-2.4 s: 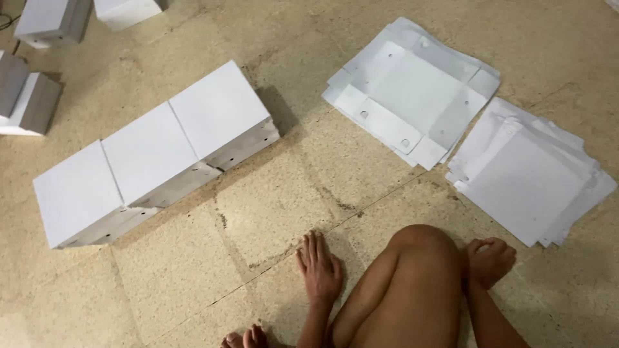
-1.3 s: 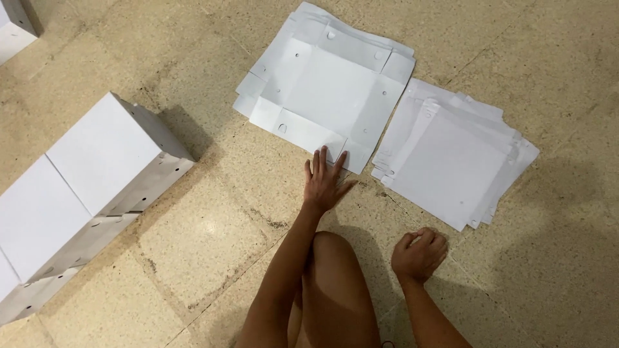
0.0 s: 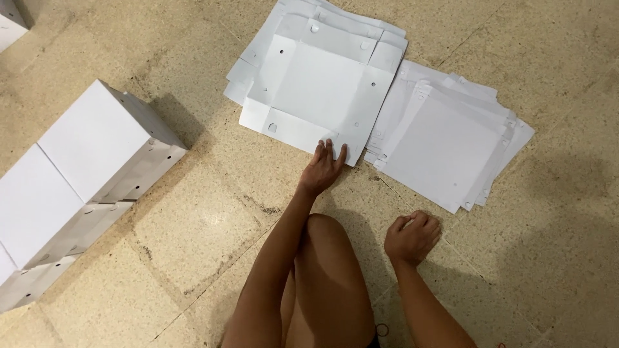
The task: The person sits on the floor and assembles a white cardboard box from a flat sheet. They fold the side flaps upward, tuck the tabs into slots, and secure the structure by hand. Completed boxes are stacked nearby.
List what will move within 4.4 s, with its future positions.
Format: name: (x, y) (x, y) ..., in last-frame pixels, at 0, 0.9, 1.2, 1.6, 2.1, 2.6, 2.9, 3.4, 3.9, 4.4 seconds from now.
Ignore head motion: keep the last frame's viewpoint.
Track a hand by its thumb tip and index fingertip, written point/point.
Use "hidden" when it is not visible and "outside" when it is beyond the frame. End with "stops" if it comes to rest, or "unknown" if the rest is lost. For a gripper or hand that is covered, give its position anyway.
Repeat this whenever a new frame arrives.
white and grey cardboard box blank: (318, 88) (337, 36) (254, 98) (215, 259) (217, 248) (194, 239) (190, 240) (197, 235) (180, 247) (188, 243)
left hand: (339, 162)/(346, 146) (316, 53)/(319, 38) (105, 192)/(135, 210) (215, 328)/(192, 342) (233, 266)/(212, 250) (207, 256)/(194, 242) (201, 258)/(189, 243) (223, 258)/(208, 234) (214, 255)/(196, 237) (222, 253)/(212, 232)
right hand: (411, 220)/(413, 218) (410, 220)/(414, 219) (411, 217)/(415, 217) (415, 213)/(416, 214) (418, 210)/(421, 210) (443, 206)/(441, 215) (358, 171)/(357, 165) (240, 227)/(246, 208) (212, 269)/(216, 247) (251, 248)/(255, 242)

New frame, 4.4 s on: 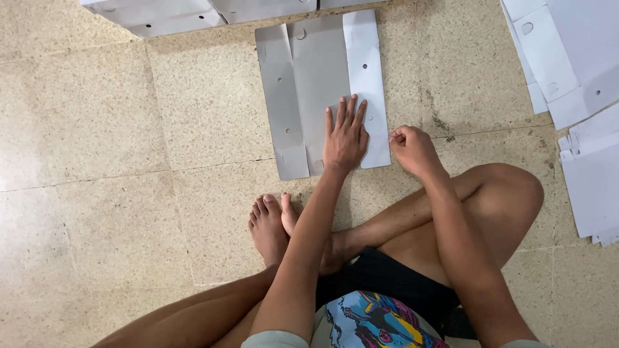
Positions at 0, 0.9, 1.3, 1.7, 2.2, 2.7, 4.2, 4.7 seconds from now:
white and grey cardboard box blank: (325, 94) (325, 94) (329, 92) (330, 93) (331, 91) (327, 92) (343, 90) (344, 91)
left hand: (363, 128)/(366, 101) (364, 127)/(368, 101) (365, 127)/(369, 100) (369, 126)/(368, 99) (369, 125)/(368, 98) (365, 126)/(369, 99) (321, 97)/(314, 79) (326, 87)/(318, 58)
right hand: (389, 143)/(390, 140) (390, 132)/(389, 133) (388, 92)/(388, 94) (391, 54)/(385, 59) (389, 34)/(385, 37) (388, 117)/(380, 94) (383, 120)/(379, 94) (377, 121)/(361, 99)

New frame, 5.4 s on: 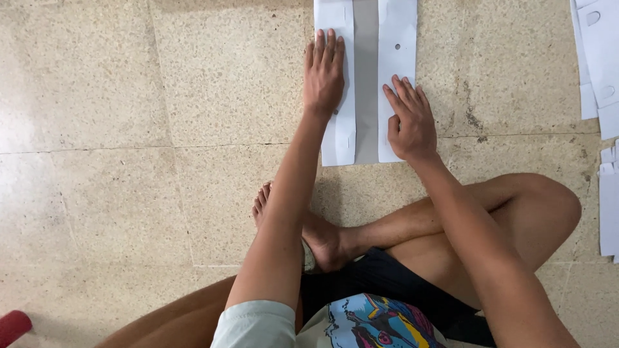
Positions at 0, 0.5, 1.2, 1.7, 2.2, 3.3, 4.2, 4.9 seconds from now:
left hand: (330, 59)/(340, 37) (339, 80)/(347, 67) (363, 108)/(344, 73) (360, 110)/(345, 74) (360, 111)/(342, 73) (348, 47)/(340, 14) (327, 152)/(328, 91) (340, 168)/(346, 145)
right hand: (400, 112)/(384, 86) (396, 109)/(385, 85) (381, 115)/(397, 76) (382, 117)/(383, 83) (382, 117)/(385, 81) (384, 48)/(388, 5) (397, 144)/(410, 106) (389, 154)/(374, 128)

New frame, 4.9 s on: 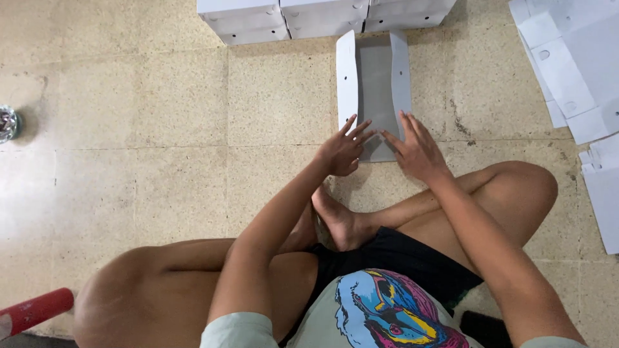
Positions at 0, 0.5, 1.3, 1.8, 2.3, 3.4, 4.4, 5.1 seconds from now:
white and grey cardboard box blank: (375, 99) (375, 96) (375, 91) (375, 92) (374, 90) (375, 77) (378, 94) (377, 111)
left hand: (355, 164)/(360, 148) (325, 170)/(328, 139) (323, 131)/(329, 123) (323, 132)/(333, 123) (341, 156)/(335, 125) (350, 131)/(369, 116) (366, 123)/(359, 89) (367, 138)/(358, 108)
right hand: (395, 151)/(381, 128) (426, 161)/(427, 127) (435, 149)/(428, 129) (437, 116)/(456, 92) (411, 133)/(416, 119) (406, 120)/(412, 121) (388, 113)/(395, 81) (391, 126)/(393, 99)

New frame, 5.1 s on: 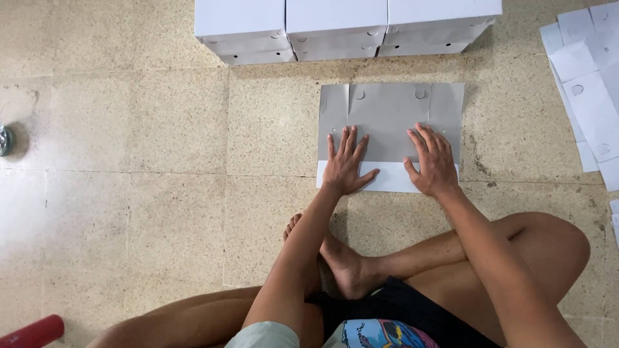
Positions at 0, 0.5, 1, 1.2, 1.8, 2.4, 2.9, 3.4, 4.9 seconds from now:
left hand: (378, 171)/(369, 137) (377, 161)/(358, 125) (373, 158)/(364, 128) (373, 158)/(365, 128) (373, 158)/(356, 127) (345, 144)/(343, 133) (334, 130)/(344, 110) (337, 119)/(355, 75) (333, 117)/(355, 82)
right hand: (404, 161)/(408, 132) (404, 161)/(415, 128) (402, 152)/(417, 121) (402, 152)/(416, 121) (404, 151)/(416, 122) (415, 117)/(424, 135) (422, 126)/(430, 93) (426, 129)/(437, 81) (431, 127)/(413, 84)

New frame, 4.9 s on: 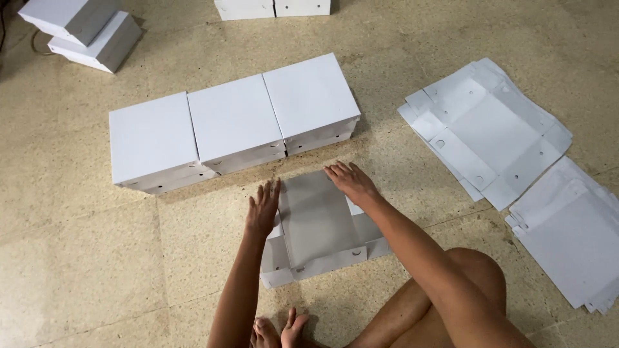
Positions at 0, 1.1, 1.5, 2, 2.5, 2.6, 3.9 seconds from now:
white and grey cardboard box blank: (318, 222) (324, 236) (322, 236) (322, 236) (319, 235) stops
left hand: (268, 214)/(278, 181) (274, 230)/(291, 209) (295, 229)/(290, 207) (281, 233)/(276, 212) (296, 279)/(289, 257) (289, 269)/(286, 259) (280, 274)/(256, 249)
right hand: (355, 197)/(327, 169) (356, 210)/(334, 204) (339, 217)/(337, 203) (384, 224)/(383, 203) (374, 258)/(379, 234) (375, 264)/(374, 239) (364, 252)/(380, 227)

